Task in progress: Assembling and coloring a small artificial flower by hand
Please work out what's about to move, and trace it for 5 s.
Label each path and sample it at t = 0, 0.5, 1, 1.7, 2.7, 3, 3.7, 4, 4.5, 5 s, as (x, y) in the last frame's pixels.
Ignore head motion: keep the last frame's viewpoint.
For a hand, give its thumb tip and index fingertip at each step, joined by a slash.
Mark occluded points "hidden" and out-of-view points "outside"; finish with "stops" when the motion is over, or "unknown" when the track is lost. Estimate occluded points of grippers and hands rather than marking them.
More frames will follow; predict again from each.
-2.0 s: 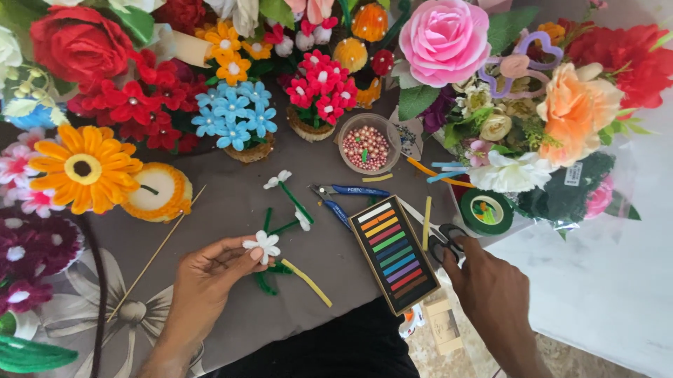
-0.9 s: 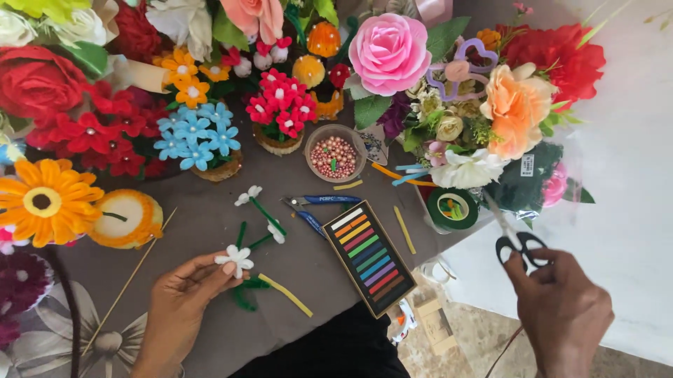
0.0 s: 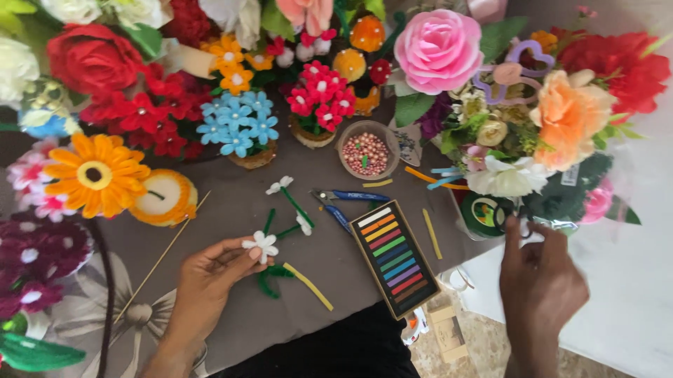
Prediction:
small white pipe-cleaner flower: (261, 247) (261, 245) (259, 245) (268, 225) (238, 216) (240, 224) (245, 230) (241, 226) (245, 232) (250, 223)
box of colored chalk pastels: (394, 258) (408, 266) (416, 233) (401, 215) stops
left hand: (257, 252)/(261, 239) (255, 251)/(261, 236) (254, 254)/(260, 239) (254, 229)/(265, 216) (239, 223)/(238, 212) (246, 231)/(246, 219) (247, 233)/(252, 225) (245, 231)/(249, 221) (257, 238)/(257, 230) (254, 229)/(255, 218)
right hand: (505, 235)/(519, 229) (400, 308)/(440, 266) (405, 272)/(446, 236) (324, 255)/(326, 228) (260, 226)/(258, 223) (259, 222)/(255, 219) (263, 219)/(263, 233) (256, 219)/(253, 216) (253, 230)/(256, 226) (398, 200)/(404, 189)

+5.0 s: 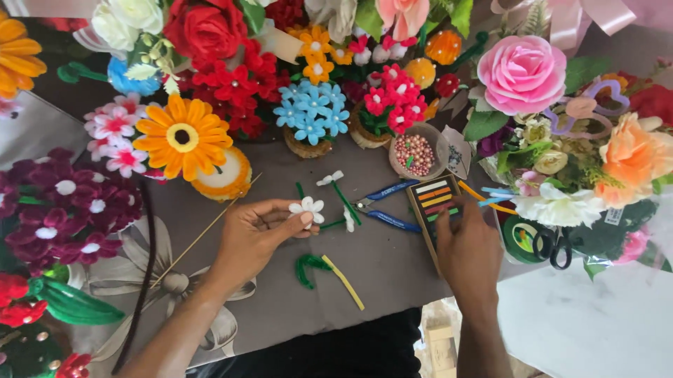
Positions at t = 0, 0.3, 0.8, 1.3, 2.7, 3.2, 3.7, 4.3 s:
small white pipe-cleaner flower: (307, 211) (306, 211) (307, 212) (308, 211) (299, 200) (291, 194) stops
orange chalk pastel stick: (434, 194) (434, 194) (434, 194) (435, 193) (361, 208) (315, 195) (311, 191) (293, 193)
left hand: (312, 218)/(311, 207) (309, 217)/(310, 207) (311, 218)/(311, 207) (312, 217)/(312, 207) (298, 212)/(306, 198) (296, 206)/(294, 190) (297, 205)/(295, 187) (295, 200)/(294, 184)
right hand: (445, 212)/(450, 203) (441, 205)/(451, 194) (439, 201)/(454, 190) (440, 203)/(454, 187) (360, 213)/(366, 199) (320, 202)/(320, 185) (319, 199)/(318, 183) (302, 194)/(294, 186)

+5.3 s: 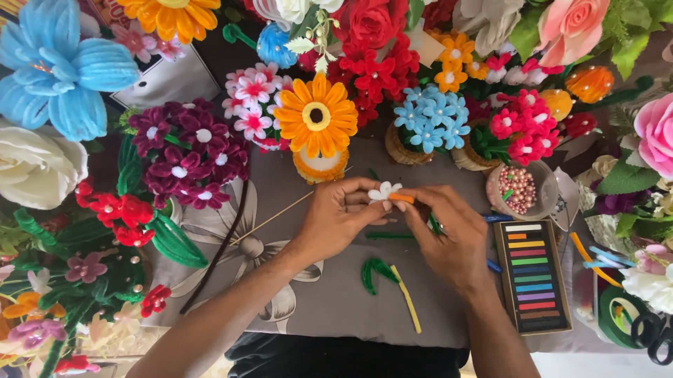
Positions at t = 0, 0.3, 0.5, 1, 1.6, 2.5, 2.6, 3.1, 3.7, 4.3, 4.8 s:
left hand: (390, 206)/(395, 191) (389, 205)/(395, 192) (391, 205)/(396, 194) (391, 205)/(395, 193) (393, 208)/(396, 196) (388, 211)/(387, 200) stops

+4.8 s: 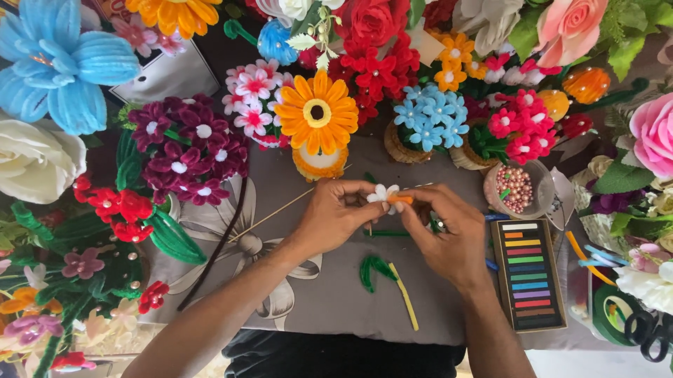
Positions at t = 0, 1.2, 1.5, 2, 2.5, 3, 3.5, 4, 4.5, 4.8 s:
orange chalk pastel stick: (400, 200) (402, 200) (405, 195) (407, 196) (400, 199) (401, 199) (406, 194) (412, 193) (408, 199) (403, 200)

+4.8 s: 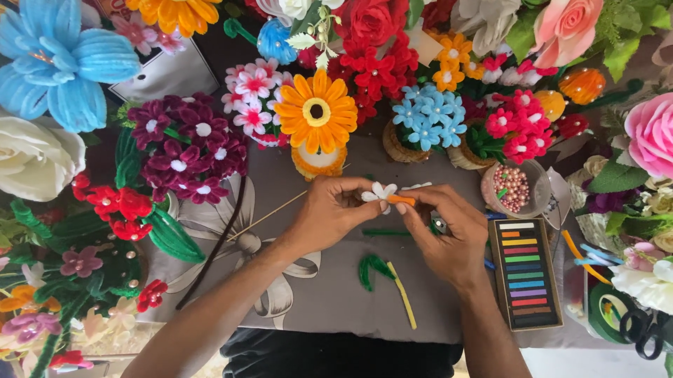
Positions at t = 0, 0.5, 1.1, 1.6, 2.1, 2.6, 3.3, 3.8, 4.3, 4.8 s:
orange chalk pastel stick: (402, 200) (401, 198) (403, 196) (402, 195) (404, 196) (401, 199) (415, 194) (400, 201) stops
right hand: (400, 201)/(400, 192) (397, 199)/(397, 194) (401, 198)/(401, 191) (401, 194)/(401, 188) (401, 196)/(403, 189) (398, 196)/(400, 191) (414, 194)/(416, 188) (397, 200)/(399, 193) stops

